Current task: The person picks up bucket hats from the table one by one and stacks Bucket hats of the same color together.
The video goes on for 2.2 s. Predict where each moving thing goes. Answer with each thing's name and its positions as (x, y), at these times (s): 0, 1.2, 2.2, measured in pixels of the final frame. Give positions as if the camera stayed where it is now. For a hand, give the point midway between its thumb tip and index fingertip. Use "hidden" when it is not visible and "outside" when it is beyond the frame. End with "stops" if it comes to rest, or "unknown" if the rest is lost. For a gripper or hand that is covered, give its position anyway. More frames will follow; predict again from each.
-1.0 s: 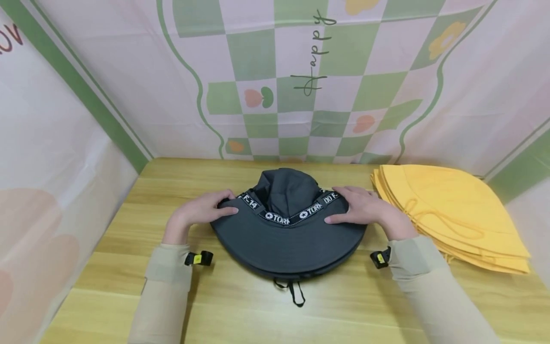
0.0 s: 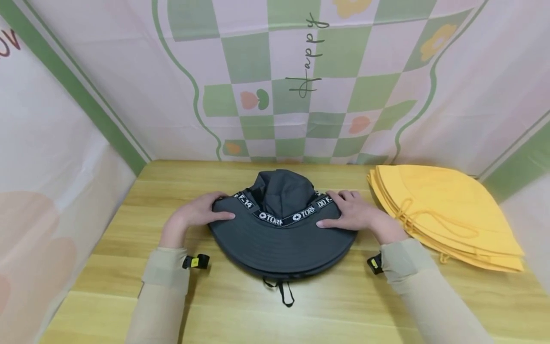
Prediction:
stack of dark gray bucket hats: (282, 225) (249, 212) hidden
right hand: (334, 207) (298, 208) unknown

